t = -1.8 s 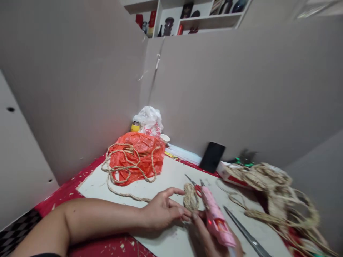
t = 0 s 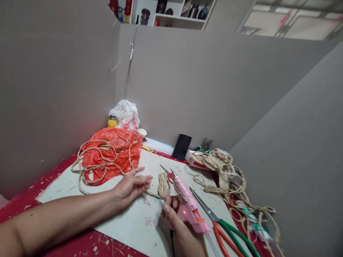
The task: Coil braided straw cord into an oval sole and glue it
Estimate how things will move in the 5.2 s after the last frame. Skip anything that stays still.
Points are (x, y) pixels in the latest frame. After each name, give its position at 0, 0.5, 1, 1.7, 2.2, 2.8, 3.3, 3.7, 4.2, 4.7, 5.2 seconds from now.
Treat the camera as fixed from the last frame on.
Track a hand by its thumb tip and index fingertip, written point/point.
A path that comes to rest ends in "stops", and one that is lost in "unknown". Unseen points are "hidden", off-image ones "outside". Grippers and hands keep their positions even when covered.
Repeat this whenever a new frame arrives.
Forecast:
pink hot glue gun: (187, 204) (184, 205) (179, 207) (203, 206) (211, 208) (206, 205) (197, 206) (201, 205) (205, 199) (200, 196) (202, 196)
left hand: (150, 184)/(148, 171) (161, 204)/(161, 200) (154, 188)/(148, 195) unknown
right hand: (165, 203)/(168, 207) (163, 200)/(165, 203) (158, 207)/(157, 203) (179, 196)/(179, 192) (186, 195)/(190, 198) (184, 197)/(186, 197) (180, 200)/(179, 199) (184, 196)/(178, 199) (187, 190)/(184, 192) (183, 191)/(182, 193) (186, 189)/(182, 194)

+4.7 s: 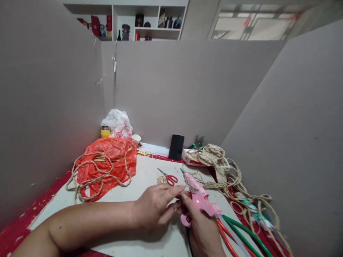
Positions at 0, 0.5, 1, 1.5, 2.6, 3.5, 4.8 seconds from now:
coiled braided straw sole: (162, 182) (162, 182) (162, 182) (162, 182) (162, 182) (162, 182) (157, 173)
pink hot glue gun: (198, 198) (199, 198) (197, 198) hidden (190, 200) (190, 203) (199, 197)
left hand: (174, 209)/(187, 190) (172, 212)/(186, 198) (170, 216)/(185, 198) (182, 220)/(184, 200) (177, 194)/(170, 198) (177, 201)/(175, 208) (162, 167)/(162, 166)
right hand: (182, 195)/(181, 198) (183, 193)/(180, 199) (182, 196)/(182, 205) unknown

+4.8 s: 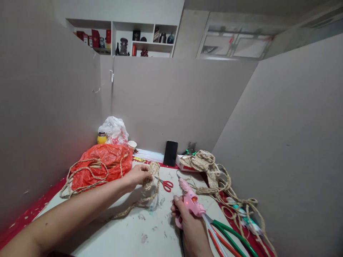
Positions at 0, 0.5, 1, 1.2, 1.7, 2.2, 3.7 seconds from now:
coiled braided straw sole: (152, 177) (154, 183) (189, 129) (177, 160) (161, 182) (163, 188) (150, 167)
pink hot glue gun: (190, 200) (195, 200) (238, 158) (234, 171) (190, 179) (189, 179) (178, 192)
left hand: (156, 172)/(156, 170) (159, 185)/(165, 180) (199, 130)/(201, 123) (189, 159)/(193, 151) (170, 182)/(172, 172) (168, 182)/(171, 176) (155, 164)/(156, 162)
right hand: (175, 196)/(175, 204) (175, 191)/(174, 194) (215, 147)/(199, 148) (209, 159)/(197, 163) (172, 177)/(173, 180) (174, 179)/(174, 179) (164, 190)/(166, 197)

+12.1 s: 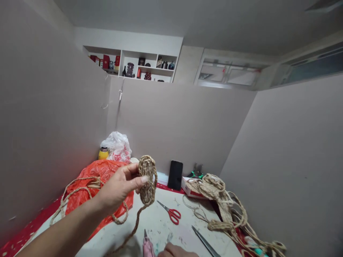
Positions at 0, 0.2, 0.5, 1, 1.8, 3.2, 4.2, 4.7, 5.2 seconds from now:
coiled braided straw sole: (147, 180) (152, 185) (155, 193) (157, 200) (162, 212) (163, 211) (162, 200) (165, 196) (164, 197)
left hand: (150, 178)/(154, 168) (155, 186)/(159, 176) (159, 193)/(164, 187) (164, 198)/(167, 194) (167, 207)/(170, 207) (174, 208)/(172, 207) (168, 197)/(168, 195) (171, 206)/(169, 205) (171, 204)/(170, 204)

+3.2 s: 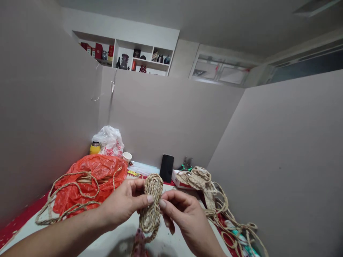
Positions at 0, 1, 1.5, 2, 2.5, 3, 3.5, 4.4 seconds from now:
coiled braided straw sole: (151, 203) (151, 193) (153, 190) (152, 190) (153, 193) (154, 194) (155, 197) (151, 194)
left hand: (161, 201)/(160, 200) (157, 190)/(156, 188) (158, 198)/(157, 197) (158, 197)/(158, 197) (157, 200)/(162, 199) (160, 202)/(161, 203) (161, 205)/(162, 205) (159, 203)/(160, 200)
right hand: (159, 200)/(160, 207) (159, 213)/(156, 204) (152, 213)/(148, 209) (163, 213)/(164, 208) (165, 213)/(163, 212) (165, 202)/(163, 218) (165, 201)/(161, 219) (161, 199)/(152, 212)

